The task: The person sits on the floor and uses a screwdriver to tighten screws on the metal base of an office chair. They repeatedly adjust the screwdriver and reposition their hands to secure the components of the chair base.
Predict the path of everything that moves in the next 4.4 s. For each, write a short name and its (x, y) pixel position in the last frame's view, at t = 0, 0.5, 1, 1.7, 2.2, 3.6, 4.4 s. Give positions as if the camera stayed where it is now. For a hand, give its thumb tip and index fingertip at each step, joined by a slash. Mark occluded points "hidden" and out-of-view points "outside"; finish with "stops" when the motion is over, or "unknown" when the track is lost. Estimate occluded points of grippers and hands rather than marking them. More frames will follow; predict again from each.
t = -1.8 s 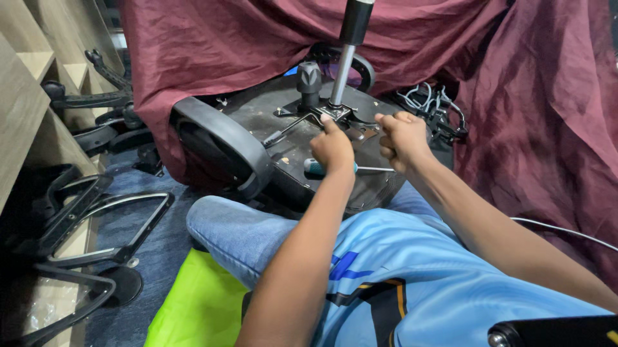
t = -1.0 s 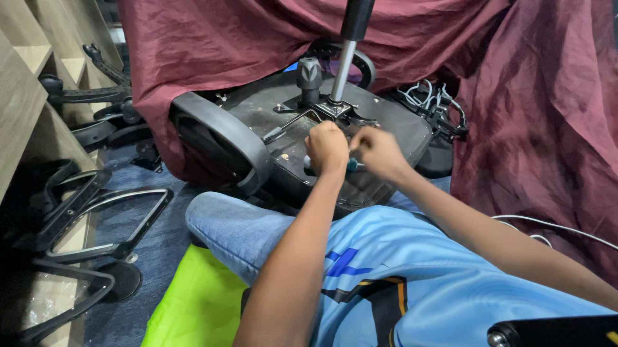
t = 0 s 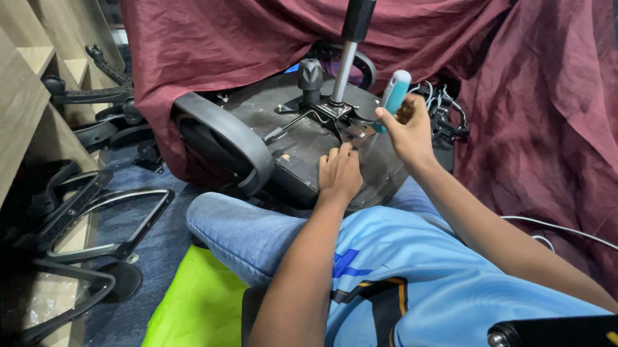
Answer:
teal-handled screwdriver: (385, 112) (386, 115) (384, 116) (375, 110) (362, 105) (370, 105) (360, 107)
left hand: (352, 165)/(354, 157) (353, 166)/(348, 141) stops
right hand: (380, 112)/(398, 97) (385, 112)/(421, 72) (382, 118)/(412, 78) (382, 101)/(400, 61) (362, 91)/(379, 55) (364, 99)/(388, 59) (363, 100)/(357, 82)

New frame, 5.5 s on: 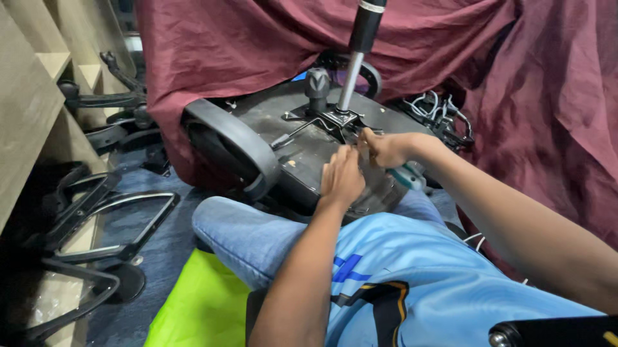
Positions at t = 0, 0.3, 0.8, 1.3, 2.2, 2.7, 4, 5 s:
teal-handled screwdriver: (398, 173) (404, 170) (388, 125) (381, 117) (383, 121) (381, 119) (359, 109) (378, 115)
left hand: (353, 169)/(353, 152) (357, 156)/(361, 151) (361, 159)/(361, 163) (359, 169)/(352, 149) (354, 166)/(349, 147) (355, 169)/(350, 149) (350, 164)/(348, 150) (352, 167)/(351, 154)
right hand: (370, 164)/(356, 142) (373, 176)/(360, 157) (420, 77)/(395, 80) (386, 96)/(402, 70) (388, 103)/(404, 80) (382, 104)/(399, 79) (355, 108)/(369, 67) (373, 104)/(403, 68)

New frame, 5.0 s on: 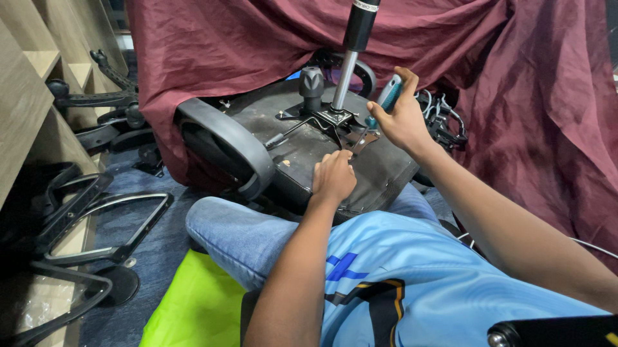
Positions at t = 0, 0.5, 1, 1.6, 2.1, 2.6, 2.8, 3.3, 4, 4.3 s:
teal-handled screwdriver: (376, 115) (374, 115) (384, 119) (405, 128) (392, 165) (373, 154) (372, 155) (375, 161) stops
left hand: (349, 167)/(349, 154) (345, 171)/(339, 163) (326, 165)/(310, 152) (323, 161)/(311, 155) (319, 161)/(309, 153) (333, 156)/(328, 149) (332, 150)/(330, 143) (340, 152)/(339, 146) (328, 153)/(328, 149) (326, 156)/(326, 152)
right hand: (371, 105)/(401, 69) (371, 116)/(399, 74) (380, 112)/(417, 83) (421, 108)/(439, 98) (395, 149)/(410, 138) (378, 134)/(397, 131) (373, 133)/(385, 137) (362, 124)/(363, 106) (369, 123)/(360, 113) (370, 124)/(363, 121)

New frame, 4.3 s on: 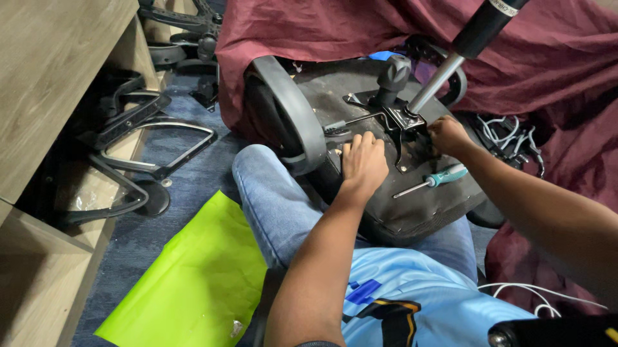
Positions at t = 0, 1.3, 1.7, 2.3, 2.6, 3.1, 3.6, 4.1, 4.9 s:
left hand: (379, 154)/(379, 150) (375, 157)/(376, 153) (377, 156)/(377, 153) (372, 163)/(371, 156) (367, 162)/(369, 158) (371, 162)/(372, 158) (377, 157)/(378, 151) (385, 156)/(387, 150) (376, 148)/(391, 147)
right hand: (433, 131)/(427, 126) (426, 134)/(419, 121) (429, 138)/(414, 122) (424, 124)/(424, 122) (412, 127)/(399, 118) (429, 133)/(427, 130) (459, 117)/(454, 118) (463, 136)/(458, 145) (394, 162)/(386, 146)

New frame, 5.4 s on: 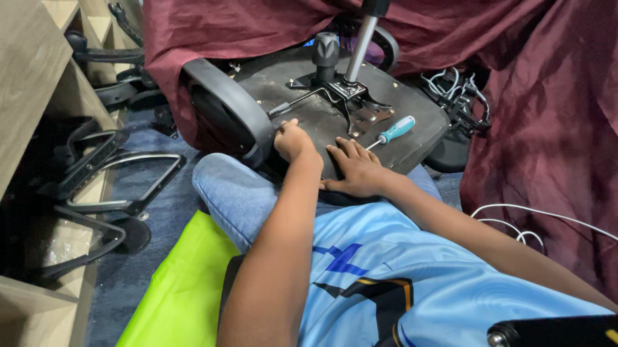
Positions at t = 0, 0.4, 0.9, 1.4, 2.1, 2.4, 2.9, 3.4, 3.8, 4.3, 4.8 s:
small silver screw: hidden hidden hidden (342, 144) (311, 127) (300, 123) (305, 123) (310, 127) hidden hidden hidden
left hand: (286, 121)/(296, 120) (301, 120)/(309, 122) (341, 133)/(345, 140) (337, 138)/(344, 147) (296, 144)/(296, 143) (297, 137)/(297, 133) (303, 134)/(304, 131) (308, 128)/(308, 128) stops
right hand: (324, 190)/(330, 147) (333, 189)/(337, 146) (349, 156)/(337, 124) (351, 141)/(347, 135) (316, 126)/(312, 120) (302, 124)/(297, 114) (306, 125)/(307, 116) (309, 129)/(311, 123) (311, 128)/(314, 126) stops

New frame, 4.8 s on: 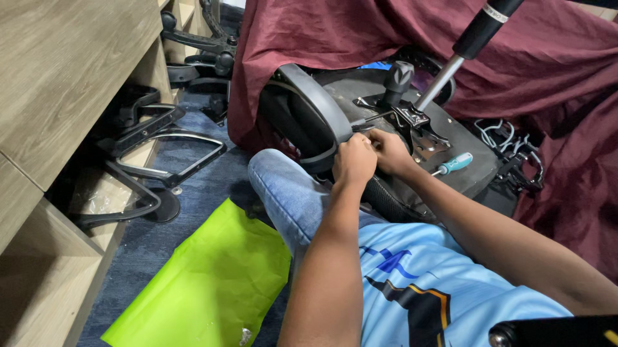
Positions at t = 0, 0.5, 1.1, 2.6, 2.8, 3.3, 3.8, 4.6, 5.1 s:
teal-handled screwdriver: (445, 168) (445, 168) (445, 168) (445, 168) (445, 168) (426, 166) (430, 164) (433, 167) (432, 161)
left hand: (368, 142)/(367, 142) (367, 144)/(366, 143) (367, 144)/(366, 143) (365, 145)/(363, 145) (364, 143)/(363, 144) (369, 147)/(365, 151) (365, 149)/(366, 151) (388, 161)/(389, 156) (397, 164)/(394, 156)
right hand: (363, 145)/(367, 143) (362, 144)/(365, 145) (362, 147)/(362, 144) (362, 146)/(366, 144) (360, 146)/(361, 139) (423, 151)/(440, 142) (429, 164)/(443, 153) (437, 142)/(431, 143) (443, 136)/(438, 137)

